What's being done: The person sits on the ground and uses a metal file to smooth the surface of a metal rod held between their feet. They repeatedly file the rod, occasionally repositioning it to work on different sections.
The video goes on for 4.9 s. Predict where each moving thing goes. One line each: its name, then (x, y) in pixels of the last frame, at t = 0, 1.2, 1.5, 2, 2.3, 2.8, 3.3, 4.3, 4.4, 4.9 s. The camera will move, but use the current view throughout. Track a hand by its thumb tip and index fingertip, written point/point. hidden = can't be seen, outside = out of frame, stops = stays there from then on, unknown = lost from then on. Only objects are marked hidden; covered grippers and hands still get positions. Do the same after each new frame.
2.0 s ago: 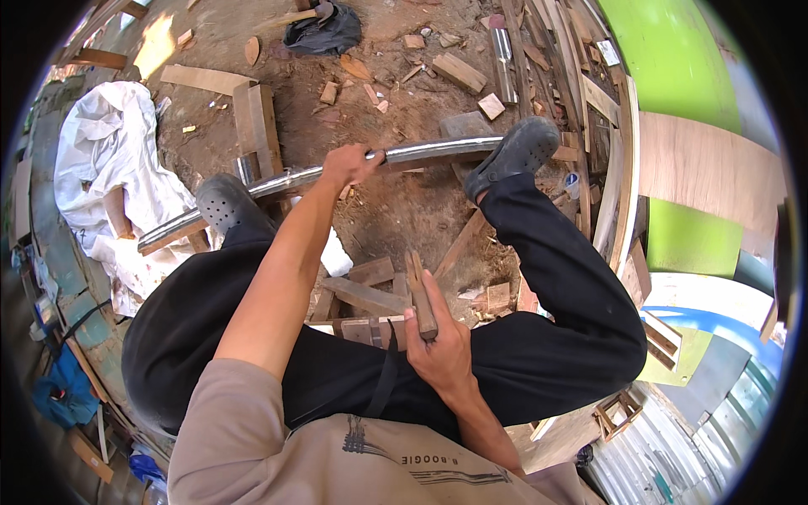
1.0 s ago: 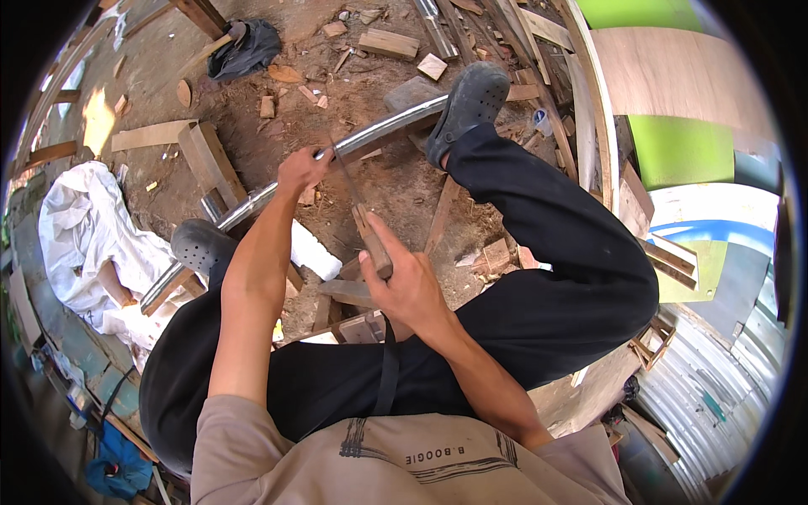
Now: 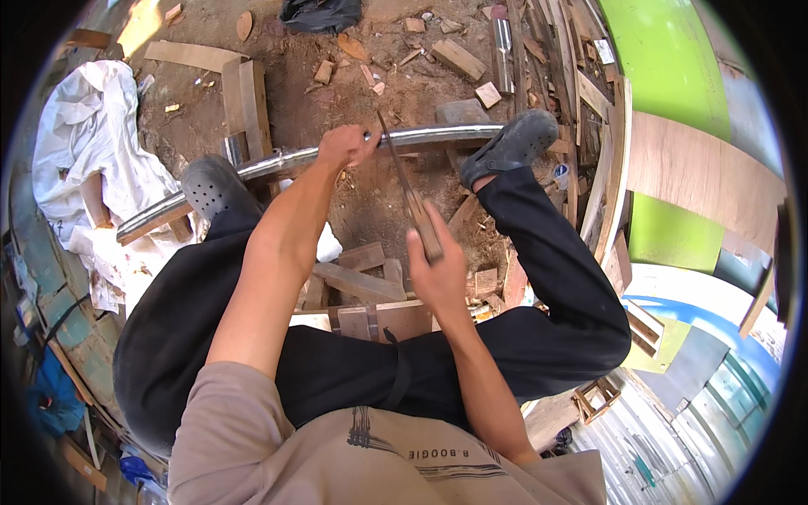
hand saw with wooden handle: (412, 196) (417, 228) (407, 179) (414, 219) (407, 172) (413, 214) (424, 245) (405, 166) (409, 176) (415, 219)
right hand: (410, 234)/(424, 203) (415, 263)/(428, 230) (407, 223)/(421, 192) (414, 260)/(429, 223) (407, 212)/(421, 180) (411, 257)/(424, 221) (417, 282)/(432, 241) (407, 208)/(419, 178) (409, 213)/(422, 182) (419, 263)/(432, 225)

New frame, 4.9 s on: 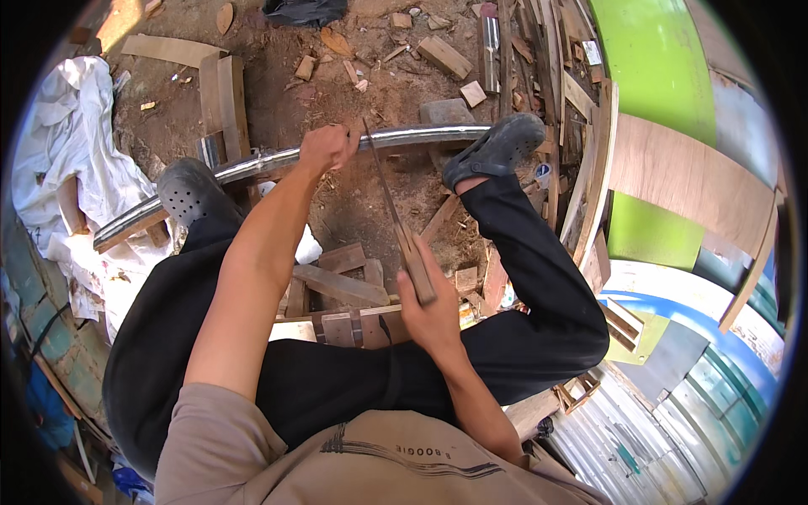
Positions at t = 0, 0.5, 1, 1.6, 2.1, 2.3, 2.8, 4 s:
hand saw with wooden handle: (400, 227) (411, 251) (395, 209) (398, 212) (408, 239) (390, 171) (387, 168) (377, 158)
left hand: (357, 131)/(340, 144) (356, 132)/(338, 147) (362, 135)/(345, 148) (356, 131)/(341, 143) (357, 131)/(341, 143) (364, 133)/(348, 143) (362, 130)/(344, 141) (347, 149)/(340, 126)
right hand: (404, 272)/(417, 233) (415, 301)/(427, 259) (394, 250)/(407, 215) (401, 256)/(414, 218) (409, 284)/(422, 244) (392, 215)/(403, 184) (389, 207)/(402, 177) (370, 195)/(385, 161)

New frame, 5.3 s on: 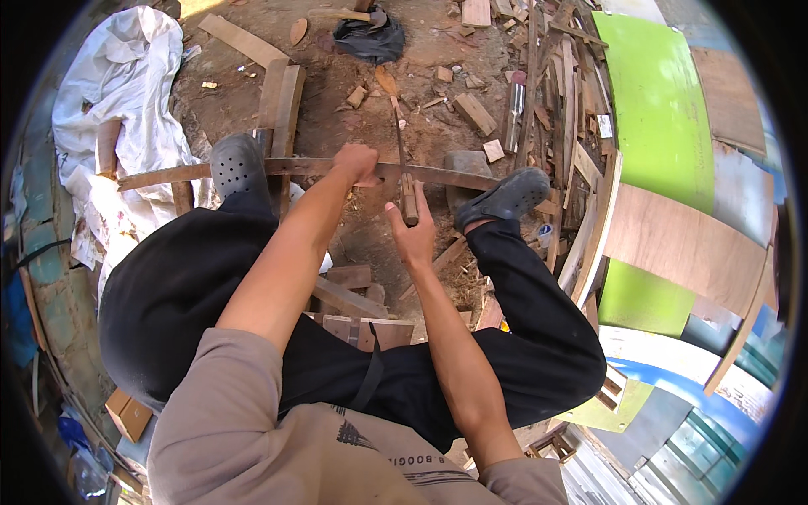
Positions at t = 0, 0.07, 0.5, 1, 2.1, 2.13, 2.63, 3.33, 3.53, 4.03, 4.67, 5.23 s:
hand saw with wooden handle: (405, 177) (406, 177) (418, 226) (413, 202) (418, 264) (419, 257) (418, 250) (415, 183) (419, 262) (418, 260) (411, 180) (414, 193)
right hand: (397, 204)/(417, 181) (396, 202)/(415, 180) (413, 263)/(428, 237) (406, 245)/(419, 216) (412, 295)/(427, 252) (412, 291)/(427, 248) (409, 291)/(424, 250) (409, 228)/(420, 197) (411, 293)/(425, 252) (409, 293)/(425, 253) (406, 213)/(421, 184) (411, 239)/(423, 207)

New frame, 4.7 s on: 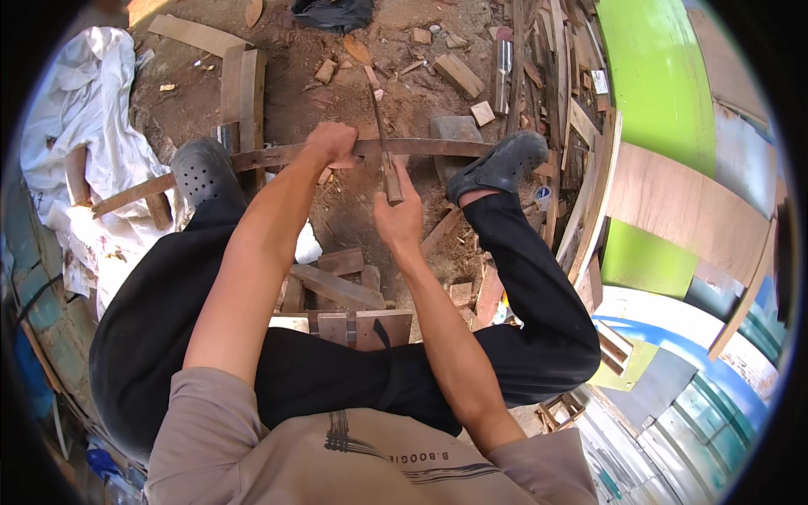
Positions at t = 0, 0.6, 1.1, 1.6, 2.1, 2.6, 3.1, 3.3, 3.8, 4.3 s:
hand saw with wooden handle: (386, 157) (390, 170) (395, 216) (401, 245) (397, 231) (400, 250) (390, 185) (388, 174) (480, 282) (482, 156)
long wooden beam with chrome rail: (360, 148) (354, 146) (358, 145) (357, 148) (353, 145) (354, 139) (365, 151) (374, 159) (378, 164) (378, 164)
left hand: (353, 162)/(341, 148) (351, 160)/(337, 149) (346, 162)/(334, 150) (346, 158)/(333, 144) (344, 160)/(332, 146) (342, 157)/(329, 146) (347, 156)/(345, 119) (345, 175)/(352, 126) (359, 172)/(353, 123) (376, 210)/(382, 170)
right hand: (385, 193)/(397, 159) (394, 222)/(403, 184) (396, 270)/(406, 227) (401, 295)/(413, 248) (397, 272)/(409, 227) (396, 286)/(407, 239) (388, 229)/(402, 188) (376, 216)/(391, 176) (479, 337)/(500, 287) (511, 191)/(491, 156)

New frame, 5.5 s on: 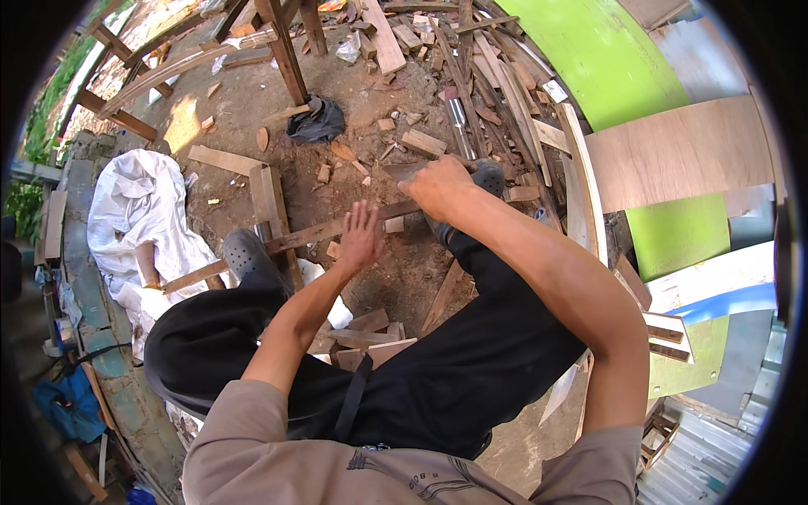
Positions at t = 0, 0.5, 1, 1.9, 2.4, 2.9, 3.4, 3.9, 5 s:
hand saw with wooden handle: (407, 174) (398, 179) (402, 183) (385, 252) (391, 270) (388, 276) (377, 249) (377, 270) (380, 264)
long wooden beam with chrome rail: (366, 218) (366, 218) (366, 218) (339, 225) (341, 225) (339, 224) stops
left hand: (383, 247)/(375, 212) (378, 242)/(368, 212) (364, 254)/(362, 223) (360, 236)/(351, 221) (363, 243)/(350, 227) (361, 240)/(351, 220) (361, 244)/(350, 229) stops
right hand: (428, 199)/(415, 193) (427, 201)/(419, 197) (437, 201)/(410, 189) (389, 283)/(408, 257) (393, 305)/(411, 283) (389, 310)/(407, 286) (380, 281)/(390, 254) (377, 304)/(386, 273) (385, 296)/(390, 262)

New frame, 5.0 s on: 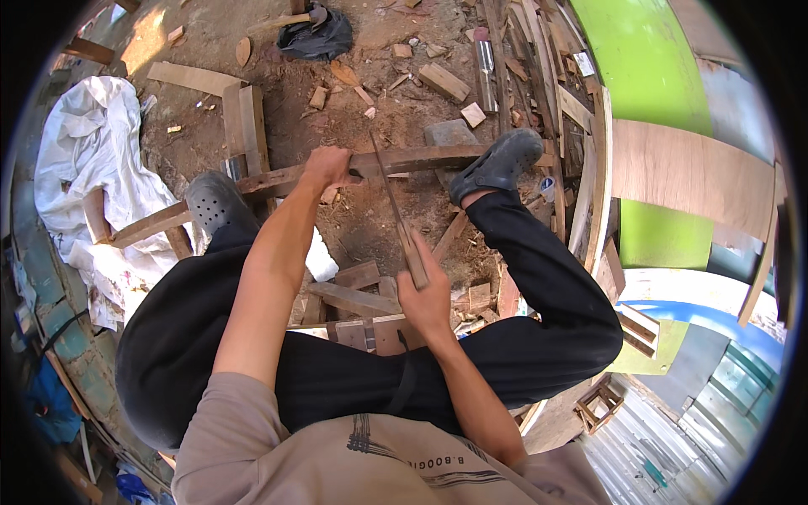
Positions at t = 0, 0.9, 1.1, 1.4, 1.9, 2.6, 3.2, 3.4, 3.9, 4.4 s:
hand saw with wooden handle: (401, 226) (399, 217) (410, 241) (402, 221) (405, 236) (392, 162) (384, 173) (391, 161) (409, 222) (407, 234)
left hand: (356, 185)/(342, 165) (359, 187)/(344, 166) (358, 187)/(342, 165) (359, 185)/(343, 164) (358, 184)/(342, 164) (362, 185)/(344, 164) (355, 181)/(343, 155) (357, 177)/(346, 147) (356, 181)/(342, 157) (357, 180)/(342, 159)
right hand: (405, 265)/(414, 225) (402, 259)/(410, 219) (410, 281)/(421, 237) (406, 261)/(415, 221) (408, 272)/(416, 230) (395, 210)/(401, 176) (384, 197)/(394, 167) (391, 196)/(401, 165) (414, 260)/(420, 217) (410, 276)/(419, 232)

